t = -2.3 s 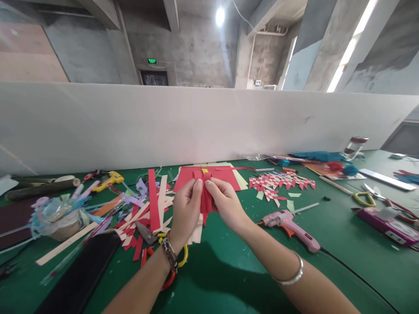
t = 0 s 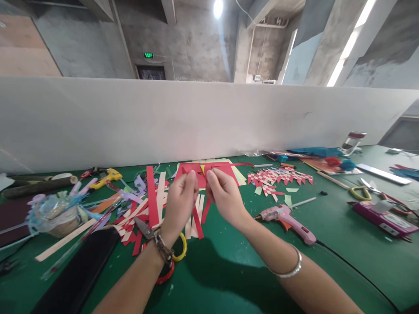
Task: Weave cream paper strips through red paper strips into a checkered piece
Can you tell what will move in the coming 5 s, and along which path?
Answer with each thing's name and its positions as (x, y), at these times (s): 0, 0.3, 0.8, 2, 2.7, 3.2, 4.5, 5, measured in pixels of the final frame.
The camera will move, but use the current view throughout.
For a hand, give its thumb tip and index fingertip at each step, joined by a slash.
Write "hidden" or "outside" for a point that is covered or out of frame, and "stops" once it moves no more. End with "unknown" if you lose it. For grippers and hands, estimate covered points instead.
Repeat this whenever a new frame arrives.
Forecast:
long red paper strip: (194, 209) (183, 219) (184, 223) stops
red paper strip: (208, 200) (203, 184) (214, 159) (214, 175) (207, 185) (205, 183) (199, 175) (195, 164)
left hand: (192, 169)/(191, 191) (180, 173)/(173, 193) (197, 175)/(203, 180) (205, 183)/(197, 199) (202, 189)/(198, 197) (200, 187)/(202, 191) (175, 173)/(175, 182) (163, 166)/(165, 176)
right hand: (207, 170)/(214, 188) (211, 166)/(217, 183) (234, 155)/(232, 172) (220, 165)/(228, 172) (211, 189)/(217, 195) (208, 189)/(213, 200) (222, 177)/(226, 184) (230, 159)/(231, 173)

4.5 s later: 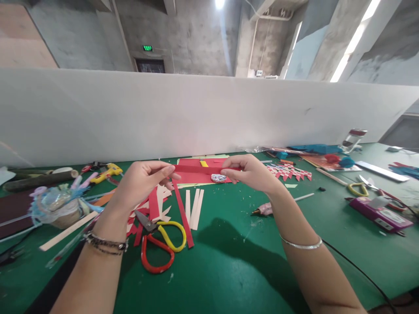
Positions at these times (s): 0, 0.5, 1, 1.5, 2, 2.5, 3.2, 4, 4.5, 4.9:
red paper strip: (198, 169) (195, 158) (209, 163) (210, 202) (211, 194) (207, 195) (210, 180) (209, 175) (203, 180) (202, 179)
left hand: (175, 167)/(175, 176) (163, 160)/(164, 170) (178, 179)/(174, 190) (217, 182)/(221, 199) (215, 173)/(225, 197) (217, 180)/(222, 199) (220, 181)/(215, 195) (197, 179)/(192, 191) (199, 183)/(195, 187) (196, 180)/(191, 192)
right hand: (221, 172)/(225, 178) (229, 154)/(230, 167) (245, 146)/(250, 161) (217, 177)/(220, 186) (216, 174)/(225, 186) (217, 174)/(218, 184) (216, 170)/(221, 179) (225, 158)/(221, 161) (209, 178)/(216, 187) (211, 178)/(214, 184)

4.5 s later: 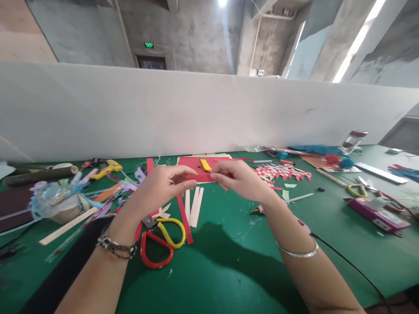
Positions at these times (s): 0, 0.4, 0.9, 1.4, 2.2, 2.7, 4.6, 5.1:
red paper strip: (203, 177) (203, 176) (201, 180) (199, 180) (198, 165) (197, 164) (217, 202) (217, 202)
left hand: (199, 180)/(196, 185) (196, 177)/(191, 189) (200, 184)/(199, 190) (194, 179)/(193, 190) (169, 167)/(166, 181) (168, 167)/(168, 173) (235, 238)/(232, 259) (242, 249)/(235, 268)
right hand: (210, 176)/(216, 184) (211, 175)/(214, 181) (206, 181)/(211, 191) (205, 183)/(206, 188) (226, 161)/(229, 171) (228, 157)/(230, 171) (216, 181)/(218, 180) unknown

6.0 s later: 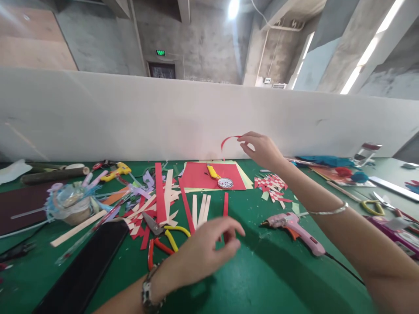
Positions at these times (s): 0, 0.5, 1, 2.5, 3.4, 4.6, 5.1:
red paper strip: (228, 138) (198, 196) (229, 183) (218, 182) (218, 196) (193, 225) (205, 240)
left hand: (234, 241)/(240, 239) (198, 177)/(197, 158) (192, 170)/(196, 160) (223, 198)/(221, 179) (214, 200)/(212, 214) (165, 232)/(171, 208) (202, 245)/(203, 249)
right hand: (243, 144)/(236, 144) (224, 175)/(212, 169) (231, 180)/(195, 193) (219, 184)/(221, 187) (215, 204)/(210, 205) (205, 214)/(206, 220) (223, 239)/(223, 251)

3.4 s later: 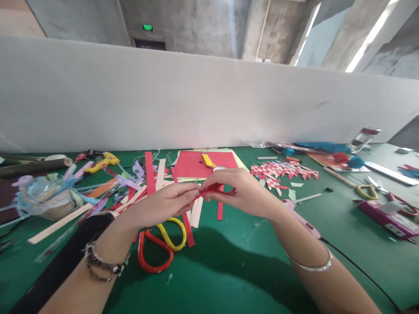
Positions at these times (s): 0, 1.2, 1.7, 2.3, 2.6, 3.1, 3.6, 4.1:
red paper strip: (207, 188) (183, 216) (200, 233) (206, 244) (201, 245) (193, 249) (204, 250) (205, 268)
left hand: (204, 191)/(203, 205) (150, 227)/(159, 200) (194, 237)/(196, 240) (186, 244)/(188, 242) (105, 241)/(97, 222) (172, 246)/(178, 224) (198, 248)/(187, 268) (204, 263)/(204, 272)
right hand: (205, 196)/(200, 196) (195, 207)/(196, 213) (215, 231)/(216, 243) (213, 244)/(218, 254) (211, 242)/(217, 254) (204, 254)/(208, 264) (209, 253)/(214, 264) (203, 272)/(202, 266)

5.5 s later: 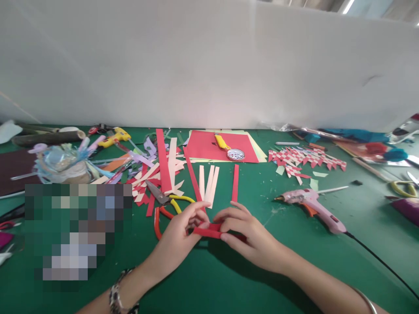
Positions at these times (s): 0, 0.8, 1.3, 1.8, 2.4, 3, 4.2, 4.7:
red paper strip: (211, 232) (215, 228) (217, 225) (216, 226) (216, 224) (221, 227) (217, 194) (225, 194)
left hand: (208, 222)/(211, 207) (210, 219)/(207, 238) (213, 222)/(205, 228) (212, 221)/(213, 235) (209, 217)/(211, 229) (208, 217)/(209, 227) (185, 196)/(186, 196) (191, 199)/(191, 207)
right hand: (222, 234)/(222, 243) (222, 232)/(228, 243) (222, 233)/(224, 230) (222, 229)/(228, 246) (223, 230)/(225, 244) (222, 238)/(226, 242) (252, 189)/(249, 196) (260, 184)/(257, 194)

